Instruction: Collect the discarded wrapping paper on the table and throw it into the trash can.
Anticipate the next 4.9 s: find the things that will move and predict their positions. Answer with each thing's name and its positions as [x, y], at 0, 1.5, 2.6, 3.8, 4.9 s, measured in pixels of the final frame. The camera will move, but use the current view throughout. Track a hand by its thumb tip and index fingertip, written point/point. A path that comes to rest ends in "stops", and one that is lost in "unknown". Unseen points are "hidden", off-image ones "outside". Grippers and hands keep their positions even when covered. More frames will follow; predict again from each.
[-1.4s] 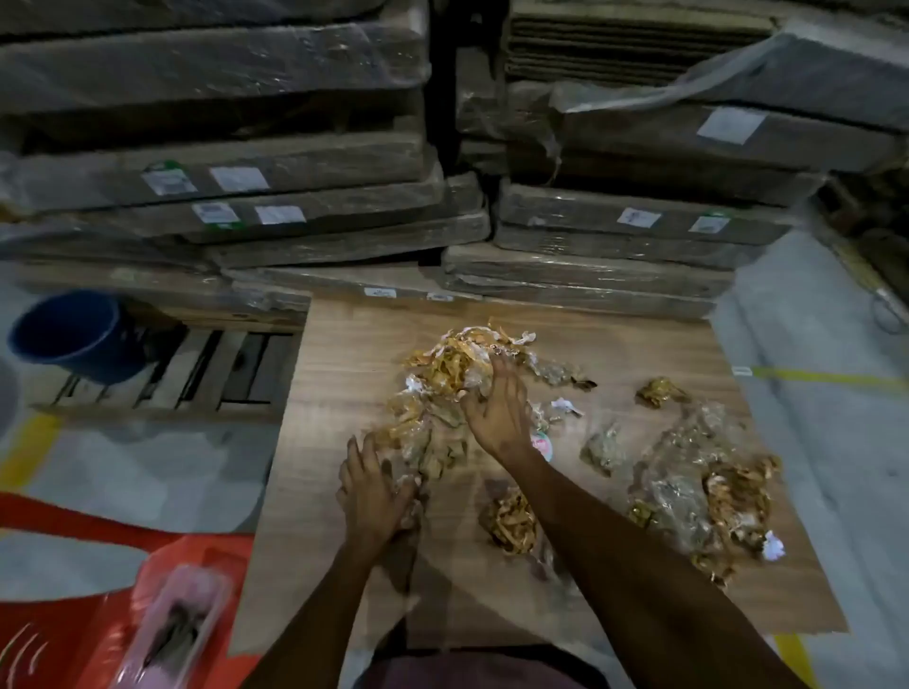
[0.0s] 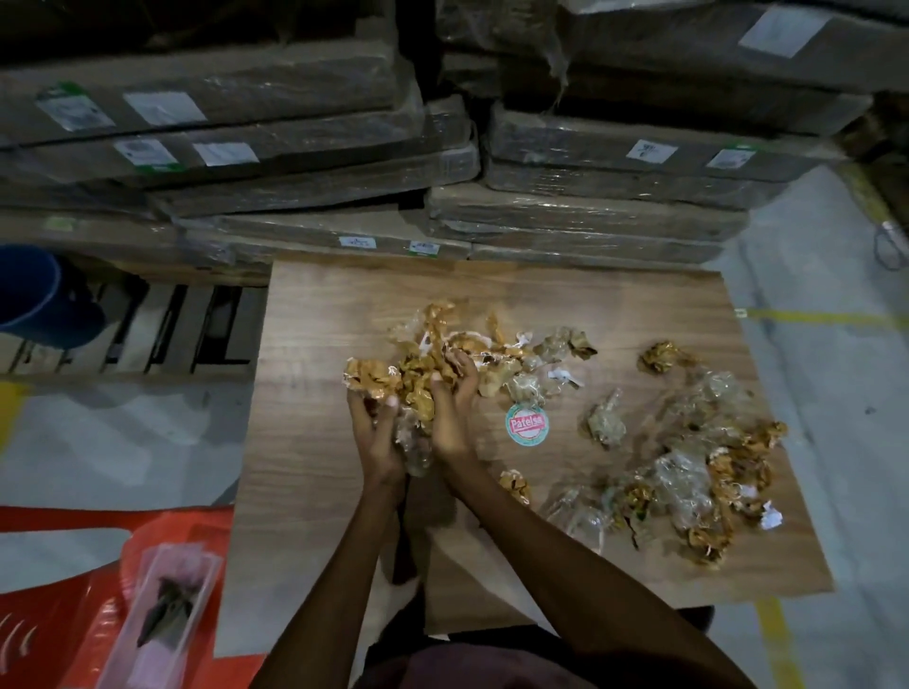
bunch of crumpled brown wrapping paper: [416, 381] [431, 371] [794, 525] [715, 607] [647, 583]
left hand: [397, 395]/[374, 368] [428, 366]/[420, 355] [874, 581]/[834, 482] [788, 615]/[772, 605] [843, 640]/[835, 629]
right hand: [435, 377]/[449, 354] [457, 370]/[461, 360] outside [809, 639]/[772, 620] [855, 647]/[861, 642]

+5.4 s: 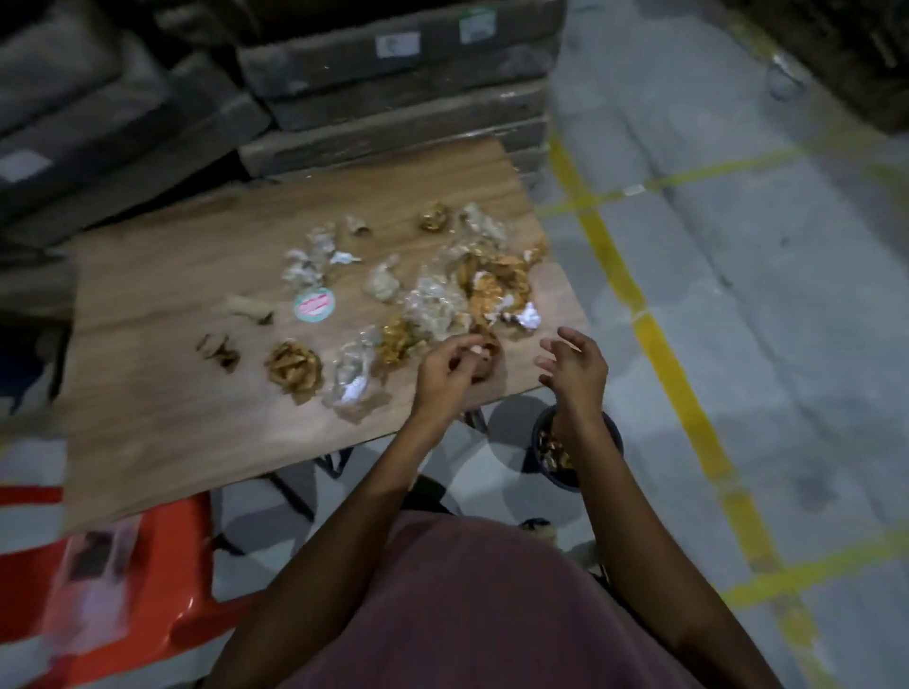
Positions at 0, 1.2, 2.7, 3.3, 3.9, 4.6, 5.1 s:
bunch of brown paper and clear plastic: [295, 369] [276, 348] [289, 308] [292, 315] [293, 317] [305, 312] [292, 304]
left hand: [475, 350]/[486, 343] [256, 341]/[239, 321] [277, 319]/[244, 292] [283, 320]/[250, 296] [291, 319]/[261, 278] [296, 315]/[287, 294] [275, 312]/[261, 285]
right hand: [557, 344]/[557, 333] [259, 351]/[309, 331] [288, 243]/[307, 241] [279, 345]/[301, 283] [295, 324]/[290, 270] [315, 301]/[331, 284] [299, 280]/[318, 271]

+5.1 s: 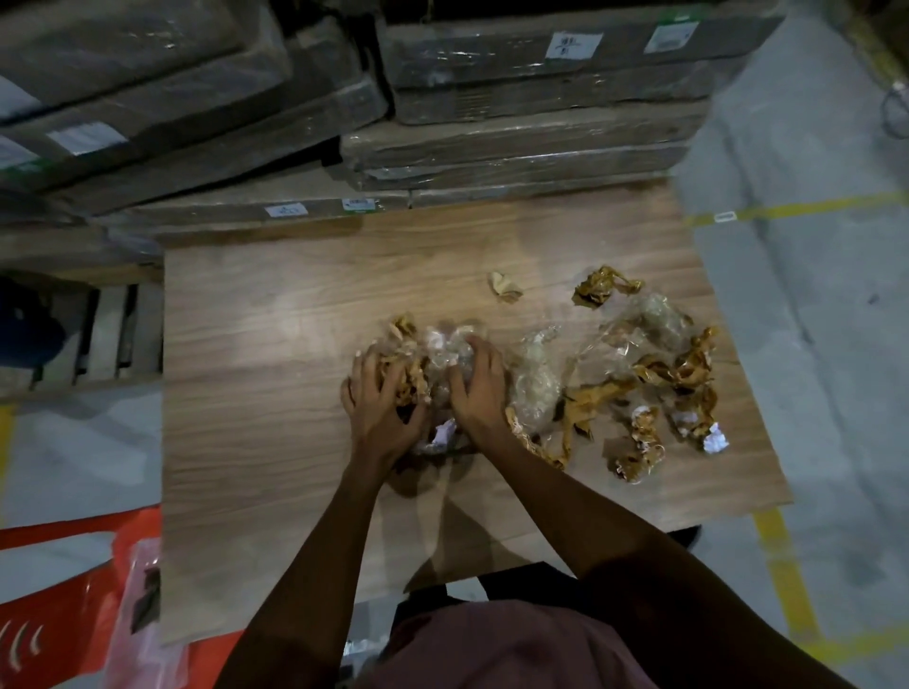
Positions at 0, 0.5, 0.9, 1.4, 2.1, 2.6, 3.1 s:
bunch of brown paper and clear plastic: [429, 376] [415, 382] [405, 392] [403, 395] [389, 366] [386, 364] [408, 354]
left hand: [423, 398]/[404, 358] [388, 349]/[390, 347] [379, 361]/[380, 358] [373, 388]/[364, 362] [374, 392]/[346, 349] [373, 374]/[354, 356] [412, 362]/[399, 367]
right hand: [457, 364]/[469, 345] [431, 370]/[439, 346] [416, 355]/[414, 351] [404, 372]/[405, 336] [382, 403]/[396, 302] [383, 363]/[382, 331] [411, 358]/[410, 345]

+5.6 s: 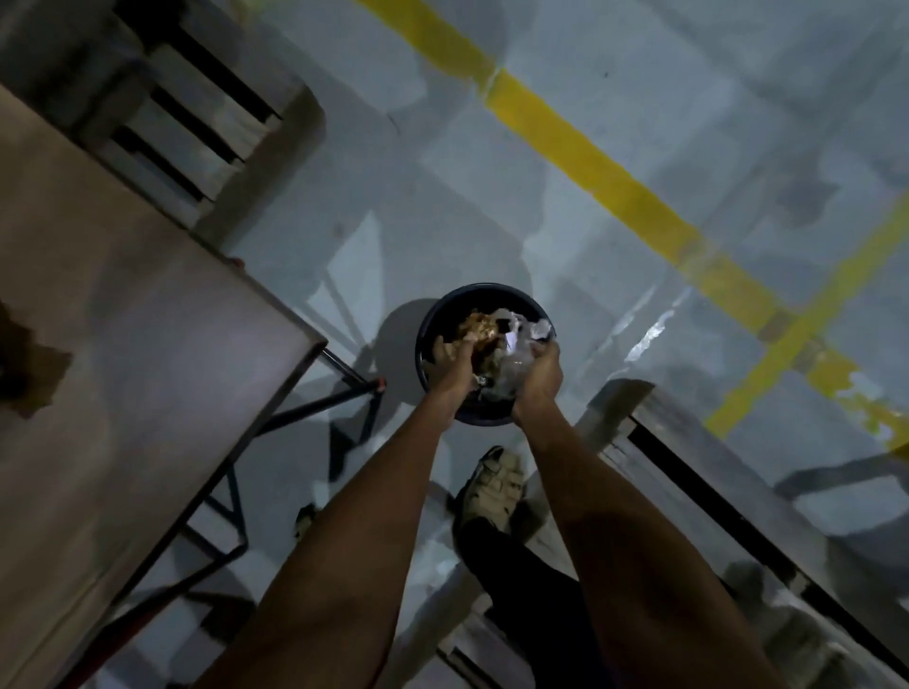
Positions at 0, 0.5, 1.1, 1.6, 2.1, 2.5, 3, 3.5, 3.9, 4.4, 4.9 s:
left hand: [473, 334]/[442, 335] [433, 377]/[428, 372] outside outside outside outside outside outside outside outside unknown
right hand: [543, 339]/[520, 343] [519, 360]/[503, 363] outside outside outside outside outside outside outside outside unknown

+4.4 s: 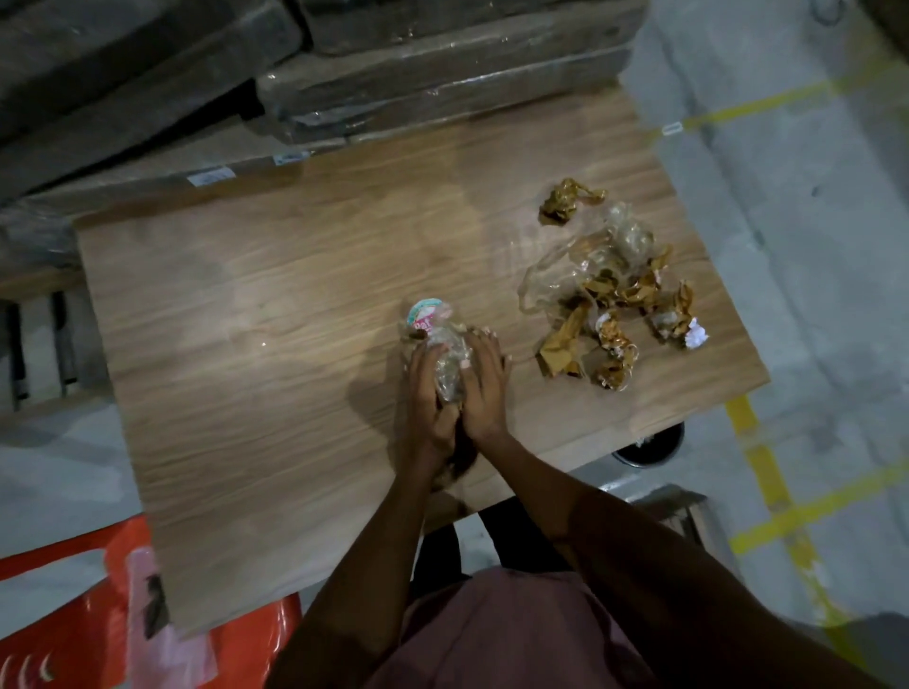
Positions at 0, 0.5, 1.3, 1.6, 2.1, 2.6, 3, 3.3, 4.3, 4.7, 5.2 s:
wad of clear plastic and brown scraps: [449, 369] [457, 329] [850, 442] [829, 425] [687, 420] [668, 422] [644, 426] stops
bunch of brown, white and clear wrappers: [611, 288] [611, 288] [611, 288] [611, 288] [611, 288] [611, 288] [611, 288] [611, 288] [595, 286] [581, 281] [573, 279]
left hand: [457, 388]/[445, 343] [466, 367]/[459, 301] [844, 484]/[875, 433] [828, 448]/[852, 417] [709, 428]/[698, 407] [674, 410]/[675, 407] [720, 433]/[720, 429] [694, 433]/[705, 429] [518, 341]/[476, 314] [614, 338]/[548, 303] [616, 318]/[554, 289]
right hand: [467, 358]/[463, 335] [478, 309]/[467, 289] [895, 465]/[904, 442] [884, 436]/[872, 438] [719, 420]/[711, 417] [705, 416]/[697, 412] [745, 425]/[745, 418] [752, 435]/[762, 430] [613, 328]/[638, 310] [665, 263]/[672, 235] [654, 279]/[669, 260]

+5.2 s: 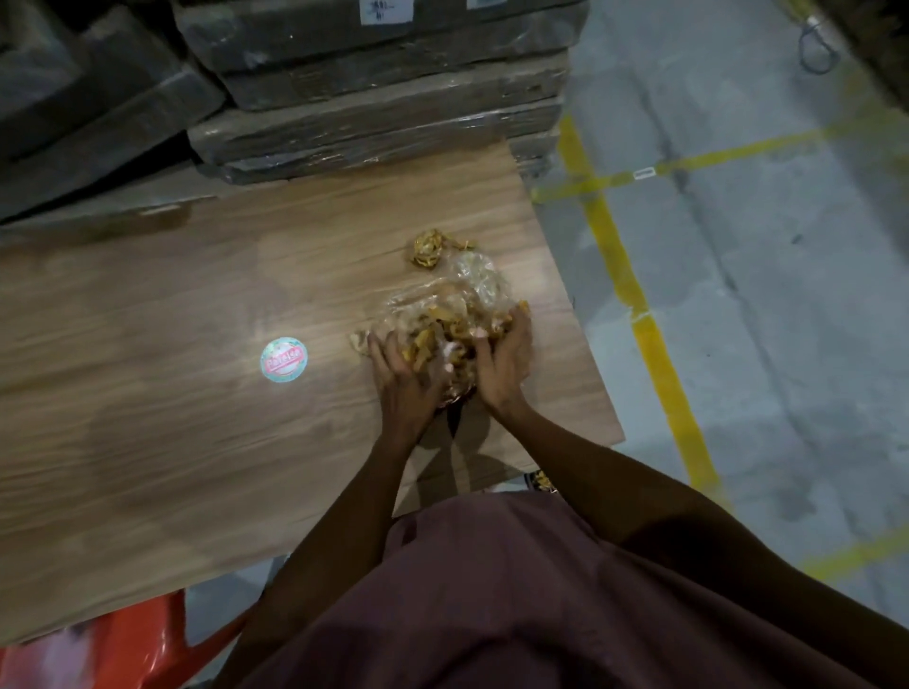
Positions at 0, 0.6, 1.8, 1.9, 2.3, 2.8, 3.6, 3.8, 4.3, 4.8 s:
bunch of brown, white and clear wrappers: [447, 324] [439, 306] [416, 314] [416, 311] [468, 346] [582, 461] [604, 480] [580, 477] [561, 465] [566, 459]
left hand: [449, 366]/[396, 335] [406, 311]/[377, 292] [378, 284]/[391, 269] [371, 279]/[388, 264] [417, 322]/[440, 300] [605, 450]/[611, 448] [689, 459]/[664, 467] [615, 449]/[614, 457] [590, 431]/[581, 431] [569, 465]/[570, 452]
right hand: [480, 331]/[515, 311] [482, 248]/[493, 226] [414, 277]/[404, 271] [415, 276]/[405, 265] [470, 339]/[469, 315] [627, 464]/[624, 448] [652, 477]/[636, 462] [636, 469]/[630, 460] [620, 467]/[601, 458] [569, 490]/[575, 477]

